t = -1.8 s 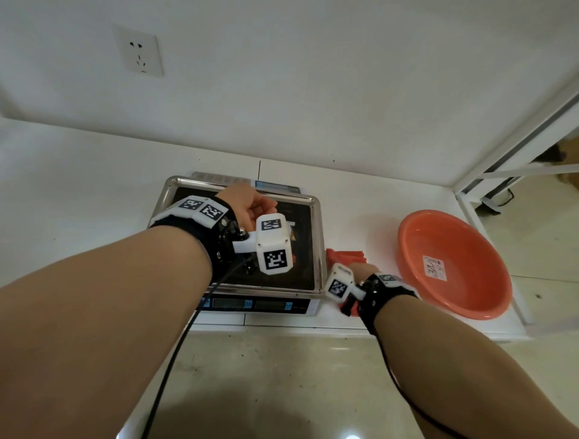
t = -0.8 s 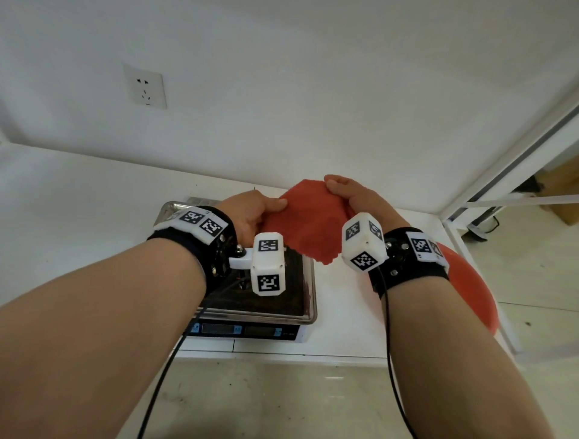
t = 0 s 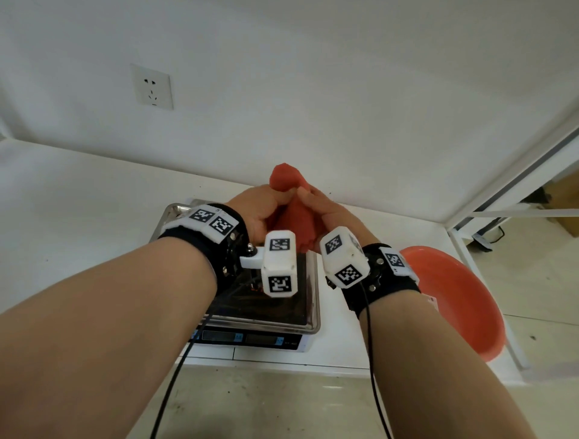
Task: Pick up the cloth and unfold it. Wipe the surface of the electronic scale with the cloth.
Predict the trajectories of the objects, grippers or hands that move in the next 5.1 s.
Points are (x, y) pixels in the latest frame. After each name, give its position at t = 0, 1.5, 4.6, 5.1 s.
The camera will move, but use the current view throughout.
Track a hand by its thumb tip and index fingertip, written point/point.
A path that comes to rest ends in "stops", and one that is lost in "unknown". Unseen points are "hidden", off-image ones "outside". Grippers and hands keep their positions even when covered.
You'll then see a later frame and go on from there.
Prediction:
red cloth: (295, 208) (313, 235) (303, 246) (298, 256)
left hand: (301, 194)/(302, 198) (211, 203)/(215, 203) unknown
right hand: (297, 193)/(282, 188) (321, 235)/(307, 236) (305, 244)/(306, 247) (292, 246)/(291, 251)

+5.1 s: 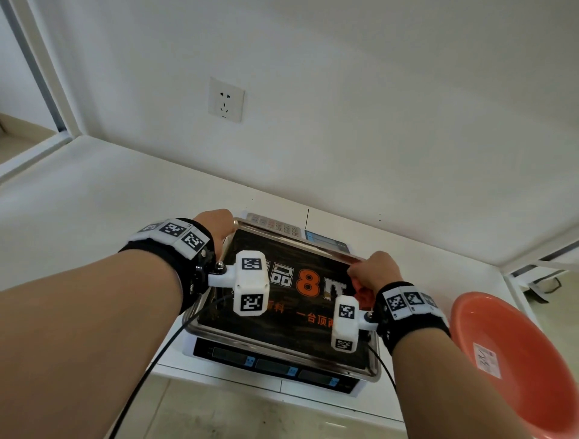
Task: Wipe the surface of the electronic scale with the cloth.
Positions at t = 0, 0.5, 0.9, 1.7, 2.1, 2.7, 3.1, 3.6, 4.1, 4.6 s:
red cloth: (361, 291) (354, 260) (355, 275) (350, 271) (336, 263) (327, 258) (298, 255) (290, 256) (308, 265) (322, 255)
right hand: (354, 278)/(355, 285) (349, 260)/(354, 260) (352, 268)/(345, 273) (351, 267)/(349, 269) (332, 257)/(328, 256) (324, 254)/(317, 254) (300, 253)/(287, 258) (289, 248)/(281, 252) (309, 247)/(310, 253) (322, 247)/(327, 255)

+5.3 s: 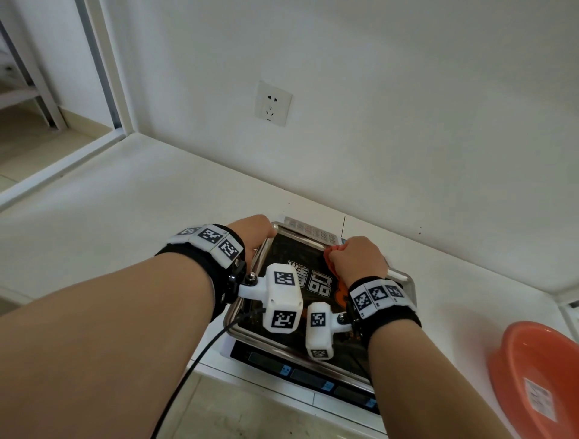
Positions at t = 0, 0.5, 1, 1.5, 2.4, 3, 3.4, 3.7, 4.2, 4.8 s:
red cloth: (332, 262) (317, 256) (306, 254) (293, 248) (284, 241) (297, 246) (311, 252) (329, 259) (293, 250) (274, 243)
left hand: (276, 235)/(275, 248) (265, 215)/(267, 239) (256, 214)/(266, 241) (241, 211)/(259, 245) (234, 200)/(252, 236) (231, 201)/(253, 236) (235, 205)/(253, 241) (238, 207)/(255, 240) (244, 207)/(256, 239) (236, 207)/(253, 239)
right hand: (334, 249)/(338, 259) (318, 244)/(321, 255) (307, 246)/(306, 252) (293, 239)/(294, 247) (286, 231)/(287, 238) (294, 238)/(294, 245) (304, 245)/(302, 244) (333, 250)/(323, 257) (290, 250)/(299, 251) (271, 245)/(266, 248)

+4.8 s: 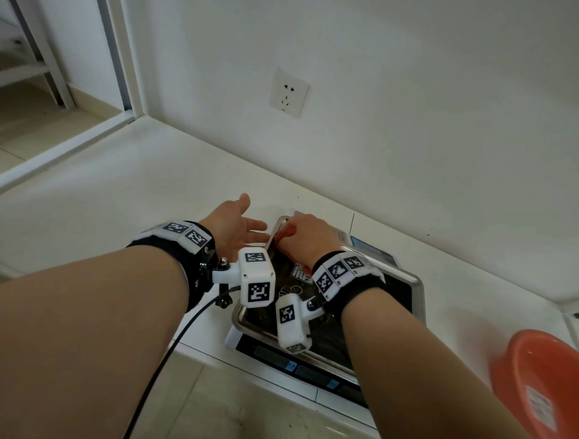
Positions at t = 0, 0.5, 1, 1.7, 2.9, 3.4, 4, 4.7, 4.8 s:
red cloth: (284, 237) (303, 240) (325, 253) (299, 257) (347, 281) (344, 289) (377, 279) (371, 277) (362, 286)
left hand: (248, 198)/(263, 232) (249, 196)/(264, 233) (267, 181)/(286, 213) (267, 189)/(284, 227) (290, 195)/(306, 232) (305, 197)/(315, 236) (305, 199)/(315, 236) (309, 202)/(318, 241) (308, 203)/(316, 243)
right hand: (282, 239)/(275, 241) (305, 243)/(296, 248) (323, 248)/(322, 239) (295, 258)/(290, 255) (338, 270)/(334, 267) (337, 281)/(336, 276) (380, 264)/(384, 265) (370, 267)/(374, 275) (363, 279)/(363, 280)

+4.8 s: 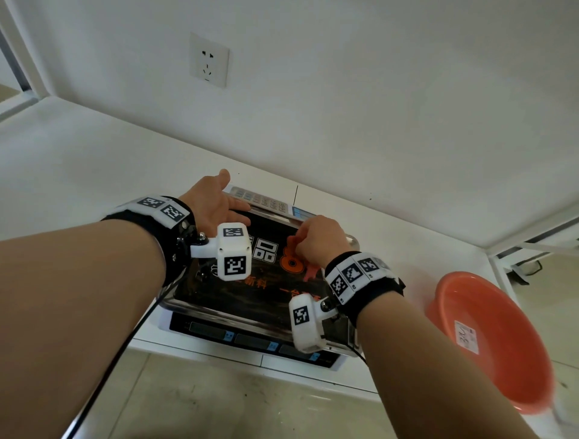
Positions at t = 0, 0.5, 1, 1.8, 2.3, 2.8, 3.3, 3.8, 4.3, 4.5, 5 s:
red cloth: (298, 251) (288, 252) (315, 248) (325, 275) (325, 272) (332, 270) (344, 257) (348, 258) (357, 273) (359, 264) (361, 271)
left hand: (229, 172)/(248, 214) (228, 172)/(247, 215) (252, 171)/(268, 215) (265, 180)/(276, 220) (271, 182)/(281, 222) (270, 183)/(279, 222) (271, 184)/(281, 221) stops
right hand: (297, 244)/(299, 245) (283, 240)/(284, 241) (310, 239)/(310, 241) (315, 267)/(312, 258) (321, 262)/(315, 257) (330, 266)/(327, 260) (343, 248)/(340, 250) (339, 252)/(345, 250) (347, 272)/(356, 273) (352, 254)/(354, 262) (355, 261)/(354, 270)

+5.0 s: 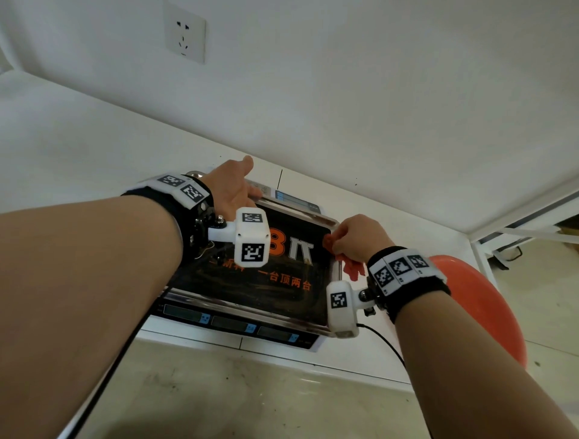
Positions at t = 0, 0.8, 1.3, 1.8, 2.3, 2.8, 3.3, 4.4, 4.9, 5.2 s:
red cloth: (342, 253) (321, 252) (306, 247) (301, 249) (287, 247) (272, 248) (274, 244) (223, 235) (221, 230) (233, 228)
left hand: (253, 163)/(259, 202) (251, 163)/(258, 202) (248, 159)/(255, 200) (236, 152)/(244, 190) (220, 148)/(228, 192) (202, 151)/(214, 190) (169, 161)/(185, 196) (153, 225)/(170, 221) (153, 233)/(174, 229) (152, 232)/(173, 223)
right hand: (336, 243)/(335, 252) (317, 252)/(315, 250) (298, 248)/(304, 249) (298, 238)/(295, 237) (284, 238)/(281, 236) (265, 244)/(267, 237) (269, 238)/(265, 234) (219, 226)/(211, 225) (215, 226)/(209, 219) (229, 226)/(218, 220)

